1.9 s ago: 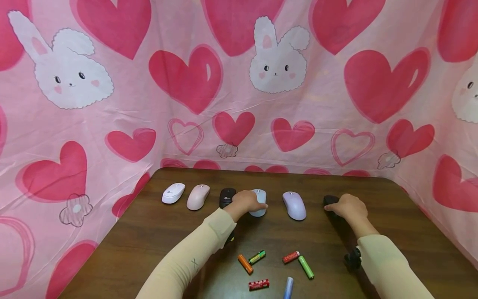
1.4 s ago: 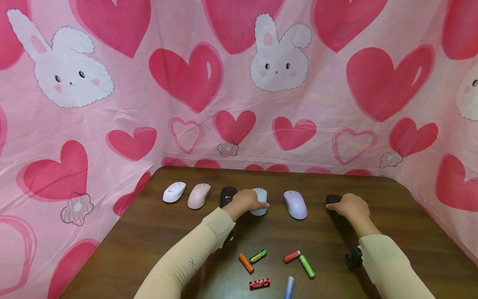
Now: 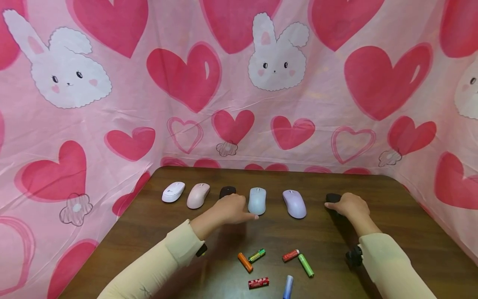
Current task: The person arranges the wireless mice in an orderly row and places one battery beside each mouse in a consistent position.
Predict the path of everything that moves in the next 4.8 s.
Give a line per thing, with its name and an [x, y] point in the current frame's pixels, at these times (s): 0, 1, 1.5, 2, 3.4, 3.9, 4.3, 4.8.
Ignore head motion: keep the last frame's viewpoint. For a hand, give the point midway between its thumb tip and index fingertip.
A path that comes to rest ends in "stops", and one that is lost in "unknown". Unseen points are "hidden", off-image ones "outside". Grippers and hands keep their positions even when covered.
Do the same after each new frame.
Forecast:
orange battery: [245, 262] [245, 262] [245, 262] [245, 263] [245, 262] [244, 262] [238, 256] [232, 251]
left hand: [250, 219] [248, 250] [243, 265] [241, 266] [240, 262] [237, 262] [231, 258] [225, 252]
right hand: [338, 207] [341, 207] [340, 207] [331, 206] [294, 250] [297, 259] [300, 257] [301, 255]

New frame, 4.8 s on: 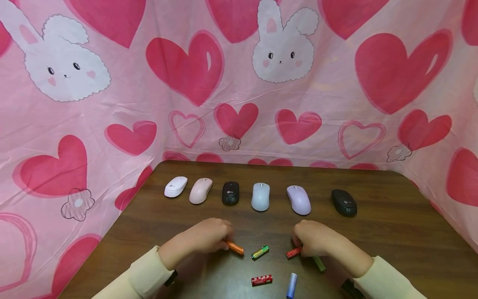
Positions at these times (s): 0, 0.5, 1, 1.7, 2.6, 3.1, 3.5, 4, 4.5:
orange battery: [235, 248] [226, 242] [206, 228] [179, 215] [164, 209] stops
red battery with white tip: [294, 252] [292, 250] [291, 246] [291, 242] [292, 237] [285, 233] [266, 224] [241, 218] [217, 217]
left hand: [227, 249] [218, 243] [197, 232] [172, 218] [158, 212] [155, 211] stops
right hand: [305, 254] [303, 254] [301, 250] [302, 247] [302, 243] [294, 238] [277, 229] [251, 223] [224, 223]

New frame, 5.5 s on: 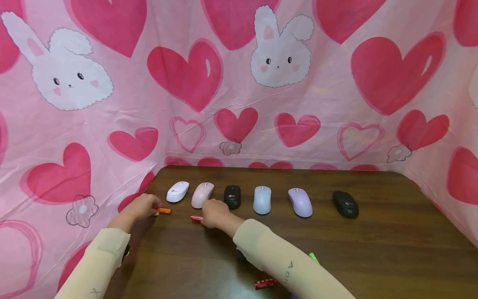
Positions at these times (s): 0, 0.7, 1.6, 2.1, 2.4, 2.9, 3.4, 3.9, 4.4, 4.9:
left hand: [156, 214] [157, 215] [157, 215] [157, 215] [157, 214] [157, 210] [161, 207] [172, 205] [192, 208] [209, 221]
right hand: [205, 223] [199, 222] [198, 222] [200, 223] [203, 222] [213, 218] [222, 217] [238, 221] [256, 225] [271, 231]

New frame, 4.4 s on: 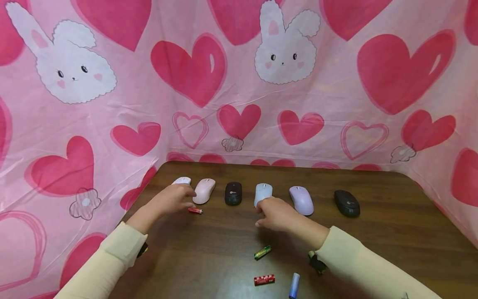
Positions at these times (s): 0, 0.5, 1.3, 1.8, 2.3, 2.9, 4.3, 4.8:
green and yellow battery: [262, 252] [262, 252] [262, 252] [262, 252] [262, 252] [263, 250] [254, 240] [241, 225]
left hand: [193, 204] [210, 217] [241, 244] [253, 255] [259, 261] [257, 262] [246, 245] [233, 230]
right hand: [257, 222] [272, 228] [284, 247] [289, 267] [294, 283] [297, 289] stops

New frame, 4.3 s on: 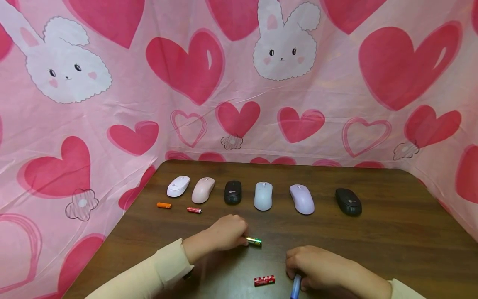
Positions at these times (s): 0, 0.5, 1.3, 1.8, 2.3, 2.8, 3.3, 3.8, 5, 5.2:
green and yellow battery: [253, 241] [240, 226] [231, 213] stops
blue battery: [296, 287] [296, 286] [295, 286] [295, 286] [295, 286] [290, 260] [283, 236] [277, 226] [264, 220] [264, 220]
left hand: [245, 245] [233, 231] [222, 219] stops
right hand: [300, 289] [301, 289] [300, 289] [301, 289] [301, 290] [296, 266] [289, 242] [283, 232] [270, 226] [270, 226]

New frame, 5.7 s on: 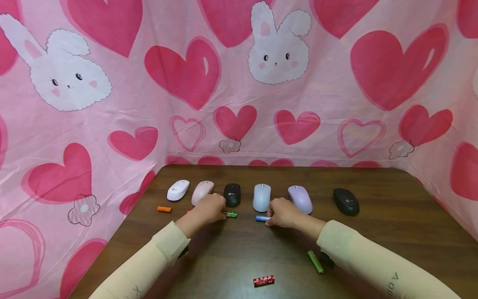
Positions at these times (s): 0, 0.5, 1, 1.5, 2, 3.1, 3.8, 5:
red battery with white lettering: [264, 281] [264, 281] [264, 281] [264, 281] [264, 281] [264, 280] [266, 278] [270, 254]
left hand: [223, 219] [226, 223] [237, 241] [247, 271] [253, 291] [256, 290] [256, 284] [261, 262]
right hand: [268, 225] [267, 225] [267, 224] [267, 224] [267, 224] [269, 224] [275, 222] [313, 248]

